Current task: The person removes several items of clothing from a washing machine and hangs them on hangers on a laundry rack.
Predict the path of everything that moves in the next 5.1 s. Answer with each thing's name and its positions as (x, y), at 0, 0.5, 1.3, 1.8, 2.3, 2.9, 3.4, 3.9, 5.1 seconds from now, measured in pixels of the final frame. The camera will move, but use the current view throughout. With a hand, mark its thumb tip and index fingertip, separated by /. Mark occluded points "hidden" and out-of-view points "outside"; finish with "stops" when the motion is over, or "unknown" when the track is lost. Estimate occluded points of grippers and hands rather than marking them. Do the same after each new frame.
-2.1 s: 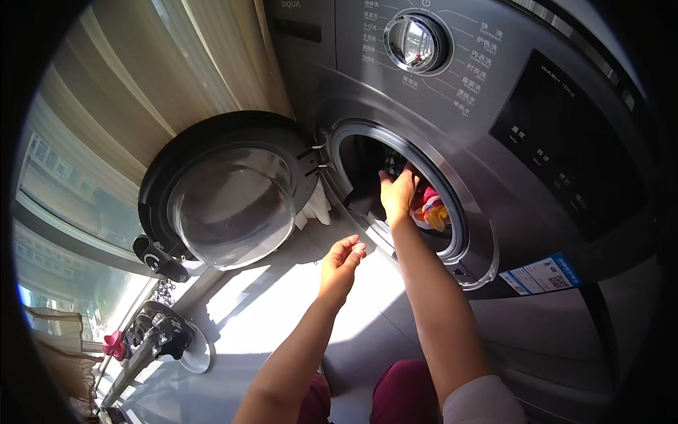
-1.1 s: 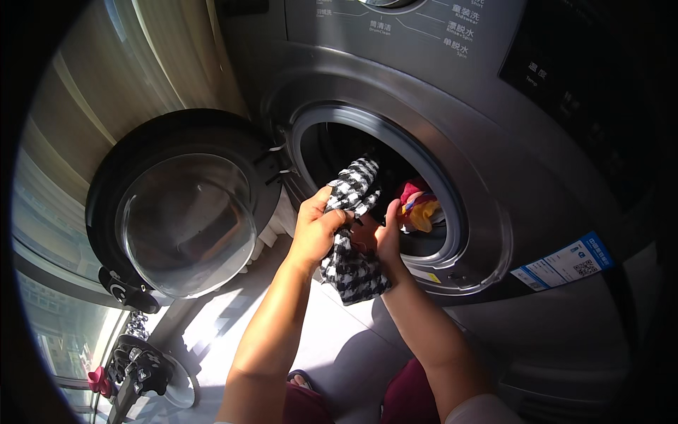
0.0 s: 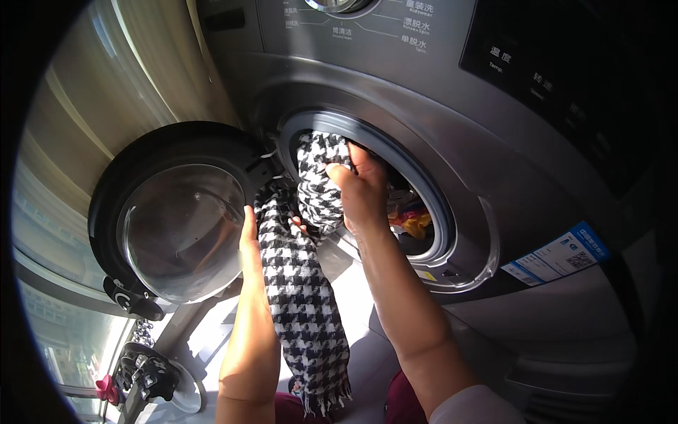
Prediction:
black and white houndstooth scarf: (302, 244) (289, 219) (319, 265) hidden hidden hidden hidden hidden hidden
left hand: (237, 205)/(282, 205) (257, 236)/(270, 192) (242, 226)/(315, 207) unknown
right hand: (340, 165)/(334, 148) (375, 180)/(360, 182) (285, 406)/(275, 404) unknown

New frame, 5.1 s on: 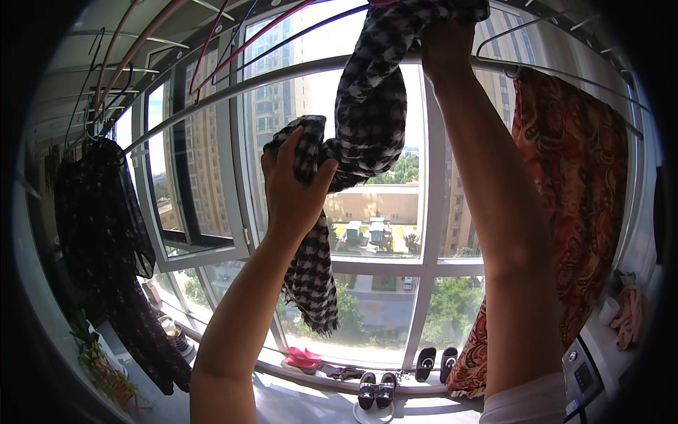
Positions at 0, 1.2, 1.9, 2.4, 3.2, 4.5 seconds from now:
black and white houndstooth scarf: (355, 148) (287, 318) (195, 342) (216, 344) (202, 356) (157, 187)
left hand: (333, 166)/(299, 130) (335, 336)/(293, 302) (121, 339)/(127, 330) (116, 329)/(110, 327) (93, 327)/(105, 318) (149, 211)/(146, 211)
right hand: outside (299, 280)/(287, 264) (273, 303)/(280, 308) (318, 276)/(318, 287) (284, 343)/(284, 298) (148, 133)/(149, 132)

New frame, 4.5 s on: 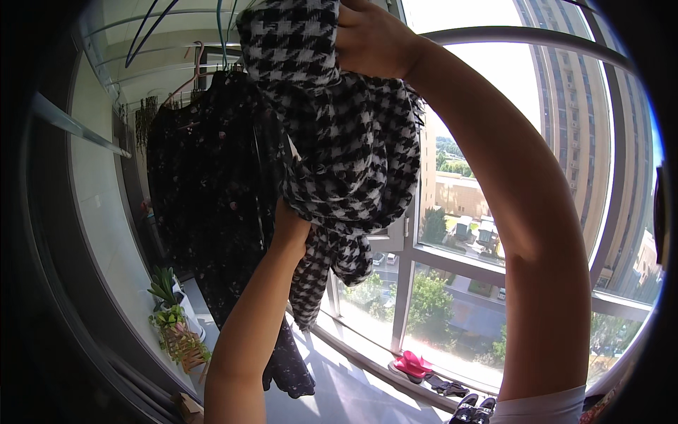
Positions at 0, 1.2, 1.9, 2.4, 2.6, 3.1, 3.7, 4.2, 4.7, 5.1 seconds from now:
black and white houndstooth scarf: (339, 148) (351, 92) (390, 174) (408, 188) (399, 186) (393, 175) (384, 206) (392, 221) (388, 225) (357, 257)
left hand: (315, 186)/(300, 183) (275, 24)/(300, 30) (358, 91)/(357, 97) (365, 158)/(355, 156) (337, 73)/(354, 91) (285, 52)/(295, 62) (308, 74)/(299, 70) (335, 279)/(334, 269) (331, 264)/(330, 261) (369, 398)/(355, 377)
right hand: (337, 56)/(340, 54) (380, 30)/(379, 17) (369, 47)/(393, 43) (372, 69)/(397, 77) (392, 57)/(401, 57) (460, 10)/(468, 14) (428, 87)/(444, 88) (406, 348)/(411, 346) (417, 327)/(421, 326) outside

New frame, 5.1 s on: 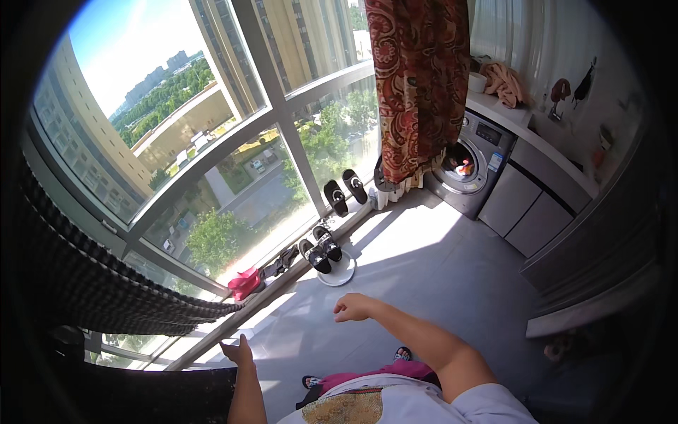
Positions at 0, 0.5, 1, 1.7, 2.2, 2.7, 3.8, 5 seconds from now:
pink, blue and orange sheer scarf: (465, 166) (465, 166) (465, 166) (465, 166) (466, 162) (452, 168) (461, 166) (486, 163)
left hand: (243, 336)/(218, 341) (414, 251)/(398, 237) (465, 161)/(454, 154) (457, 174)/(452, 173) (452, 165)/(460, 169) (437, 164)/(437, 160) (453, 161)/(458, 161) (488, 170)/(468, 160)
right hand: (335, 320)/(336, 310) (445, 261)/(443, 260) (473, 191)/(471, 193) (463, 173)/(471, 167) (458, 166)/(456, 166) (474, 163)/(468, 164) (458, 178)/(453, 174) (492, 172)/(481, 163)

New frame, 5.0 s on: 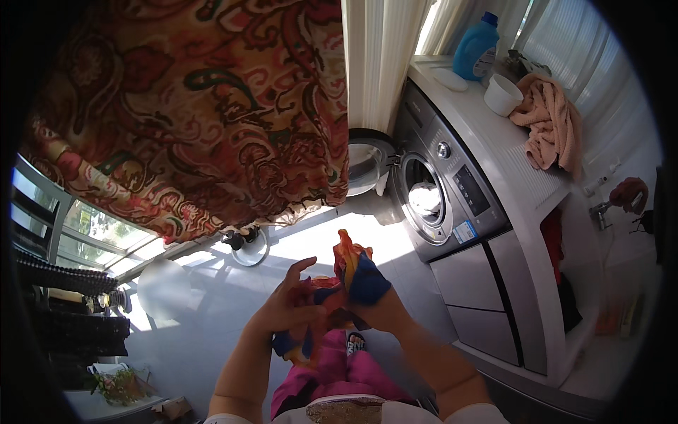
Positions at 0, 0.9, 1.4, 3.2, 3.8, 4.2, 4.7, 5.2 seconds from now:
pink, blue and orange sheer scarf: (334, 291) (99, 390) hidden hidden hidden hidden hidden hidden
left hand: (321, 309)/(317, 262) (83, 380)/(76, 370) unknown
right hand: (345, 307)/(344, 277) (105, 385)/(94, 374) unknown

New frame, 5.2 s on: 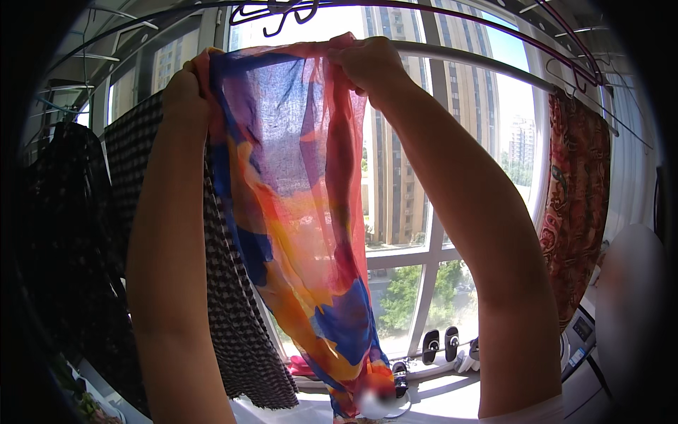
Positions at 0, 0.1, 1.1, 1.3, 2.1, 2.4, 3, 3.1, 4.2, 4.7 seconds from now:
pink, blue and orange sheer scarf: (302, 207) (303, 210) (351, 259) (358, 246) (323, 250) (345, 332) (345, 332) (345, 332) hidden hidden
left hand: (196, 60)/(211, 52) (207, 60)/(222, 61) (245, 105)/(248, 101) (244, 63)/(243, 62) (358, 403)/(330, 394) outside/(405, 420) (551, 357)/(544, 345) (562, 335)/(557, 322) (530, 363)/(524, 363) (538, 355)/(544, 359)
right hand: (332, 46)/(345, 59) (377, 27)/(381, 44) (407, 101)/(409, 103) (419, 48)/(422, 49) outside outside (545, 391)/(542, 389) (553, 377)/(550, 376) (537, 364)/(541, 358) (544, 376)/(547, 372)

